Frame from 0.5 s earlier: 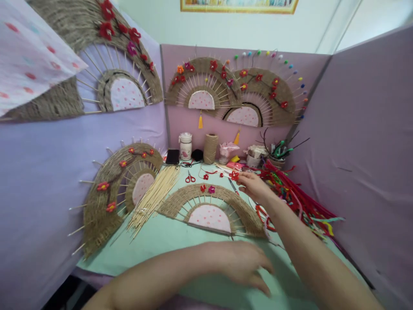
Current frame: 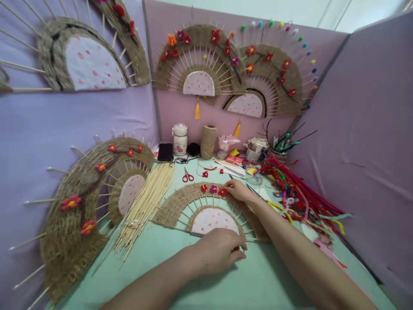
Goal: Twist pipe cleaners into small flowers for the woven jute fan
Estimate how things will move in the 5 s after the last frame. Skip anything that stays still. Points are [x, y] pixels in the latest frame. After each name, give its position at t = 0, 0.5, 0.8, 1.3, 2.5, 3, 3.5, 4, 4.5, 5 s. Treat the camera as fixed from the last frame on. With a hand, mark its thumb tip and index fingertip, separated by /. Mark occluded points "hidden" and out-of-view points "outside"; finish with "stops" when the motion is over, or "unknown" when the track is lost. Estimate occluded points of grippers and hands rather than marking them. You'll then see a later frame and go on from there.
long magenta pipe cleaner: hidden hidden hidden hidden hidden hidden hidden [319, 182] [352, 205] [277, 216]
left hand: [245, 256]/[248, 253] [241, 248]/[244, 251] [241, 245]/[243, 251] [243, 244]/[245, 249] [242, 245]/[244, 249] [243, 245]/[244, 250] [267, 225]/[270, 218] [307, 167]/[317, 161] [301, 165]/[303, 165] [315, 210]/[319, 201]
right hand: [226, 189]/[224, 192] [232, 190]/[228, 187] [250, 201]/[254, 215] [340, 193]/[329, 183] [314, 187]/[314, 185] [323, 186]/[321, 185] [323, 188]/[319, 188] [326, 188]/[324, 191] [382, 230]/[383, 242] [284, 223]/[279, 227]

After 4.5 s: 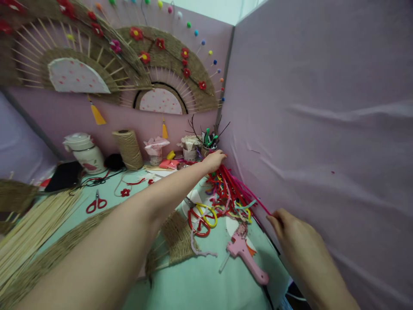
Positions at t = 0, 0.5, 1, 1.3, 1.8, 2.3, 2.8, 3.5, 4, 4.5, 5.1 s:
long magenta pipe cleaner: [252, 196] [150, 256] outside [33, 309] outside [41, 291] outside outside outside outside [129, 254]
left hand: [223, 162]/[226, 160] [94, 294]/[129, 257] [95, 290]/[110, 270] [75, 284]/[91, 276] [74, 281]/[88, 273] [75, 271]/[86, 270] [111, 242]/[121, 239] [110, 251]/[113, 251] [112, 254]/[116, 256] [120, 259]/[128, 243] [125, 262]/[135, 255]
right hand: [269, 217]/[272, 227] [152, 267]/[155, 269] [102, 289]/[106, 282] [137, 236]/[135, 232] [116, 261]/[106, 258] [104, 274]/[94, 263] [126, 249]/[119, 242] [122, 250]/[119, 240] [122, 248]/[115, 242] [118, 253]/[122, 252] [133, 249]/[134, 253]

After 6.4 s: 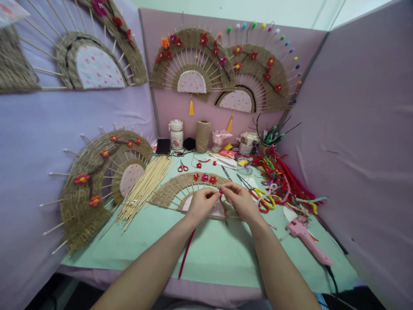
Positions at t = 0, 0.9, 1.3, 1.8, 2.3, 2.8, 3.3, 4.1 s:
long magenta pipe cleaner: [194, 232] [198, 231] [211, 244] [205, 236] [205, 235] [202, 237] [202, 235] [204, 234]
left hand: [219, 194]/[221, 198] [222, 196]/[219, 201] [223, 196]/[222, 199] [223, 195]/[224, 200] [223, 194]/[223, 198] [222, 195]/[221, 198] [223, 193]/[223, 197] [220, 190]/[219, 189]

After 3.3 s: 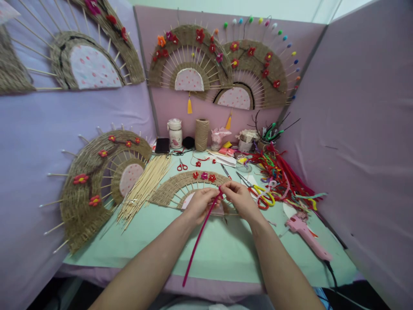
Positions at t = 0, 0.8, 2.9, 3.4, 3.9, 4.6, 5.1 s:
long magenta pipe cleaner: [201, 232] [203, 231] [221, 227] [207, 226] [201, 221] [221, 220] [228, 215]
left hand: [221, 190]/[222, 195] [219, 188]/[218, 187] [220, 190]/[219, 191] [216, 188]/[216, 187] [216, 187]/[216, 191] [217, 186]/[217, 186] [221, 189]/[218, 185]

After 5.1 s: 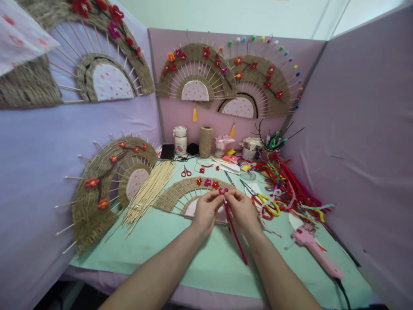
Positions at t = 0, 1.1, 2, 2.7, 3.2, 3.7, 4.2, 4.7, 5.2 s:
long magenta pipe cleaner: [232, 224] [235, 223] [233, 221] [209, 227] [209, 223] [197, 200] [202, 191] [197, 192] [190, 196]
left hand: [225, 196]/[222, 192] [223, 197]/[220, 194] [221, 194]/[220, 191] [225, 197]/[226, 199] [223, 205]/[226, 199] [224, 197]/[224, 195] [223, 197]/[221, 200] stops

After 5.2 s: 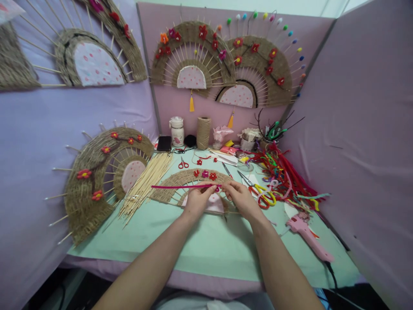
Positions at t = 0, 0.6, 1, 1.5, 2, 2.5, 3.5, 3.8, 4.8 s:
long magenta pipe cleaner: [187, 187] [189, 187] [192, 184] [192, 183] [194, 184] [188, 184] [191, 183] [192, 182] [220, 175]
left hand: [217, 186]/[217, 184] [219, 189]/[220, 187] [218, 188]/[218, 190] [219, 189]/[216, 195] [215, 189]/[212, 193] [217, 188]/[217, 189] [217, 187]/[216, 192] [216, 193]/[216, 195] [219, 194]/[219, 196]
right hand: [224, 184]/[222, 189] [221, 188]/[220, 191] [220, 189]/[220, 192] [220, 190]/[218, 192] [218, 192]/[214, 192] [218, 188]/[217, 192] [220, 189]/[218, 191] [219, 193]/[219, 196] [220, 187]/[219, 189]

